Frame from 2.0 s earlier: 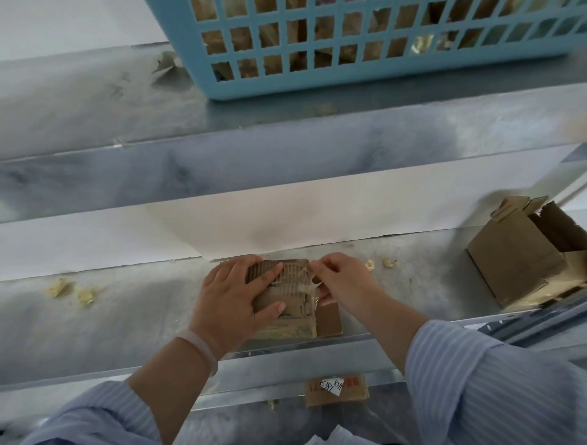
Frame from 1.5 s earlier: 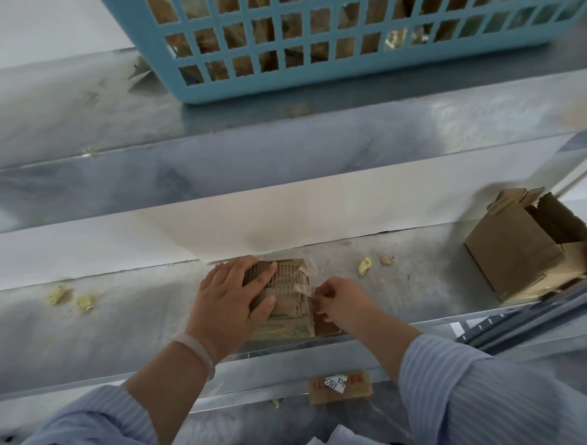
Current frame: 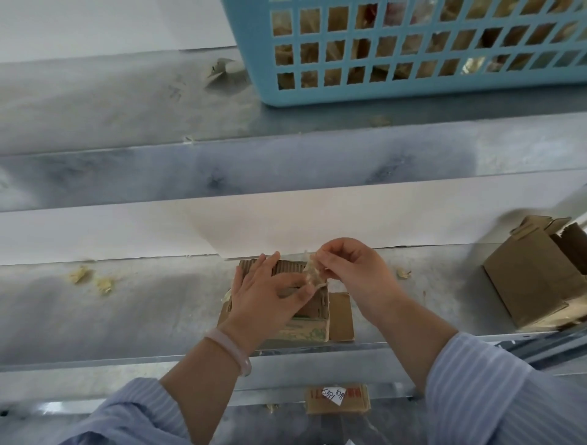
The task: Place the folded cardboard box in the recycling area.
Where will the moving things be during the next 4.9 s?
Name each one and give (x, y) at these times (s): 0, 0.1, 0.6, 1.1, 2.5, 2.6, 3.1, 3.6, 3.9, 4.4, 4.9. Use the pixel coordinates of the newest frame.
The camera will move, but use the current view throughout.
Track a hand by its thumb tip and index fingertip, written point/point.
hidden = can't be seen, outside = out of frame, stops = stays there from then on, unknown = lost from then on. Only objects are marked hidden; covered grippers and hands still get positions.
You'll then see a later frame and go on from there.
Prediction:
cardboard box with torn corrugated flaps: (286, 305) (285, 304) (287, 304) (285, 302) (277, 302) (277, 301) (273, 299) (274, 301) (272, 302) stops
crumpled strip of packing tape: (313, 271) (307, 267) (300, 272) (287, 284) (253, 281) (248, 284) (223, 286) (226, 287) (223, 295) (226, 290) (229, 289)
left hand: (315, 282)/(312, 280) (318, 274)/(311, 285) (297, 272)/(292, 280) (277, 277)/(288, 276) (253, 279)/(256, 267) (253, 278)/(247, 266) (214, 278)/(212, 277) (220, 287)/(233, 276) (223, 301)/(236, 277) (223, 290)/(230, 283) (233, 291)/(238, 286)
right hand: (318, 255)/(315, 258) (314, 255)/(308, 258) (313, 271)/(325, 250) (306, 299)/(302, 279) (304, 302)/(289, 278) (302, 305)/(282, 283) (303, 306)/(284, 287) (302, 307)/(283, 291) (279, 310)/(273, 288) (275, 321)/(270, 290) (257, 309)/(266, 281)

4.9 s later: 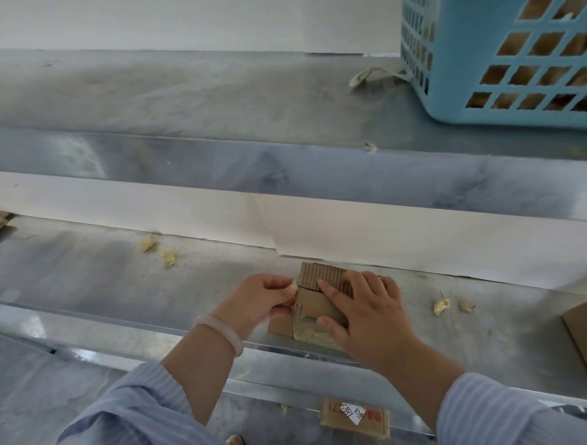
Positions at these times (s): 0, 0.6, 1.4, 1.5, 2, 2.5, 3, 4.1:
left hand: (297, 289)/(300, 285) (284, 287)/(292, 287) (289, 298)/(288, 298) (288, 298)/(284, 298) (288, 297)/(292, 298) (290, 297)/(287, 298) (288, 302)/(292, 301) (266, 260)/(257, 255)

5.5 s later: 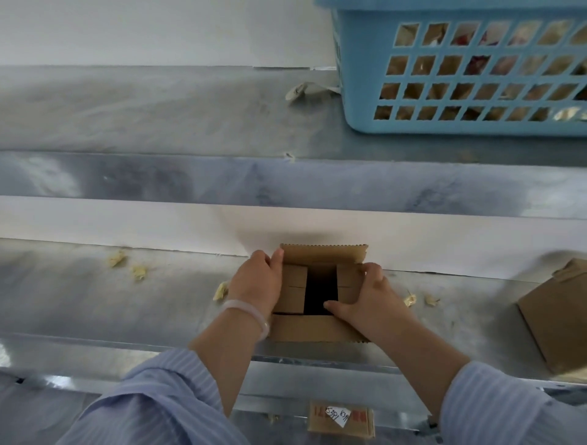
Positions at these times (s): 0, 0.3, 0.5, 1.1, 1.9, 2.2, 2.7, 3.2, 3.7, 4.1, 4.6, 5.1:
cardboard box with torn corrugated flaps: (319, 294) (321, 295) (329, 294) (322, 319) (305, 321) (301, 321) (303, 314) stops
left hand: (280, 247)/(272, 265) (312, 296)/(287, 253) (279, 288)/(276, 245) (295, 348)/(300, 317) (298, 335)/(298, 299) (301, 334)/(300, 288) (302, 327)/(301, 296) (304, 335)/(300, 301) (308, 325)/(308, 284) (305, 327)/(302, 289) (307, 333)/(305, 286) (307, 331)/(300, 289)
right hand: (326, 301)/(361, 271) (352, 292)/(366, 256) (375, 298)/(368, 263) (365, 351)/(367, 343) (342, 339)/(355, 305) (310, 315)/(325, 280) (313, 309)/(327, 287) (311, 322)/(322, 295) (309, 310)/(325, 278) (316, 319)/(332, 292) (311, 315)/(329, 278) (314, 315)/(337, 284)

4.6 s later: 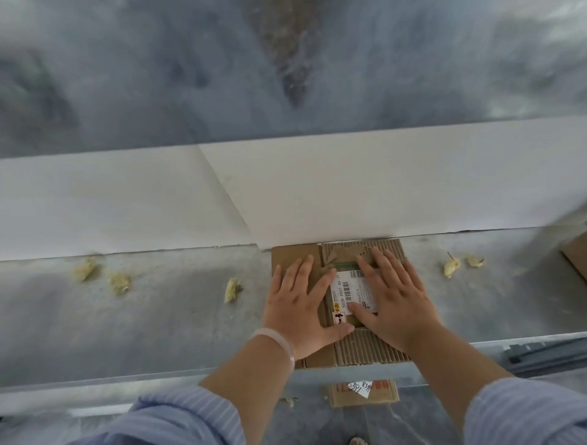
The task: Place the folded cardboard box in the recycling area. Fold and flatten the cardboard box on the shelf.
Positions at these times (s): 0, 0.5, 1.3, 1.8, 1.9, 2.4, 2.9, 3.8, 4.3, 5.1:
cardboard box with torn corrugated flaps: (340, 303) (341, 305) (371, 356) outside outside outside outside outside outside outside
left hand: (352, 324)/(335, 268) (353, 322)/(331, 272) (318, 369)/(294, 329) outside/(124, 428) outside outside outside outside outside outside
right hand: (350, 301)/(361, 254) (361, 302)/(374, 260) (401, 335)/(430, 298) (306, 385)/(304, 318) (237, 421)/(232, 350) outside outside outside outside outside

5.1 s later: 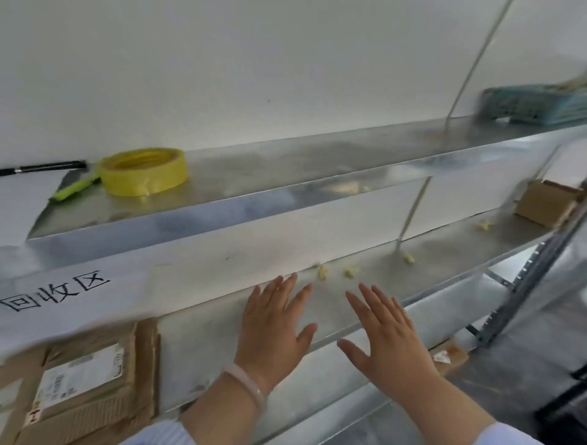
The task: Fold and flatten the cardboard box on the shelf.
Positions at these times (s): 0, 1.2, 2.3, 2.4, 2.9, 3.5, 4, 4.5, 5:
small cardboard box with white and blue label: (548, 204) (548, 204) (560, 193) (559, 193) (554, 197) (493, 217) (472, 230) (470, 231) (467, 231)
left hand: (314, 326)/(309, 290) (531, 222)/(527, 201) (542, 217)/(528, 204) (539, 215)/(525, 202) (546, 195)/(533, 190) (487, 220)/(480, 203) (466, 231)/(444, 216) (463, 233)/(459, 227) (455, 234)/(457, 230)
right hand: (338, 338)/(349, 300) (556, 233)/(584, 205) (559, 204)/(561, 194) (564, 202)/(563, 200) (575, 191)/(570, 187) (505, 199)/(493, 208) (490, 223)/(485, 214) (482, 228)/(483, 220) (477, 224)/(479, 216)

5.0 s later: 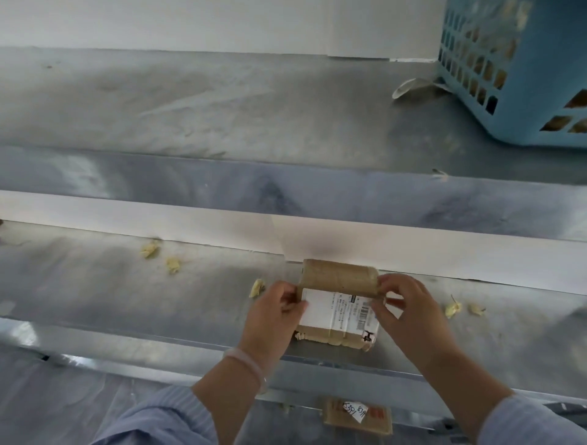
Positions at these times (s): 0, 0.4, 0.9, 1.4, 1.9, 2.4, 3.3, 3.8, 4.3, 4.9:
small cardboard box with white and blue label: (338, 305) (342, 303) (344, 302) (344, 303) (345, 304) (347, 305) (346, 303) (347, 303) (348, 305) (349, 309)
left hand: (306, 298)/(300, 295) (311, 300)/(306, 298) (314, 312)/(311, 304) (315, 313)/(313, 312) (305, 305)/(303, 309) (310, 317)/(312, 322) (307, 295)/(301, 298) (308, 284)/(310, 286) (309, 295)/(315, 291) (304, 289)/(306, 295)
right hand: (372, 304)/(377, 293) (366, 320)/(366, 290) (362, 329)/(357, 289) (344, 313)/(336, 285) (342, 318)/(335, 286) (341, 320)/(336, 287) (338, 323)/(334, 287) (337, 324)/(334, 288) (337, 327)/(333, 290) (337, 330)/(331, 295)

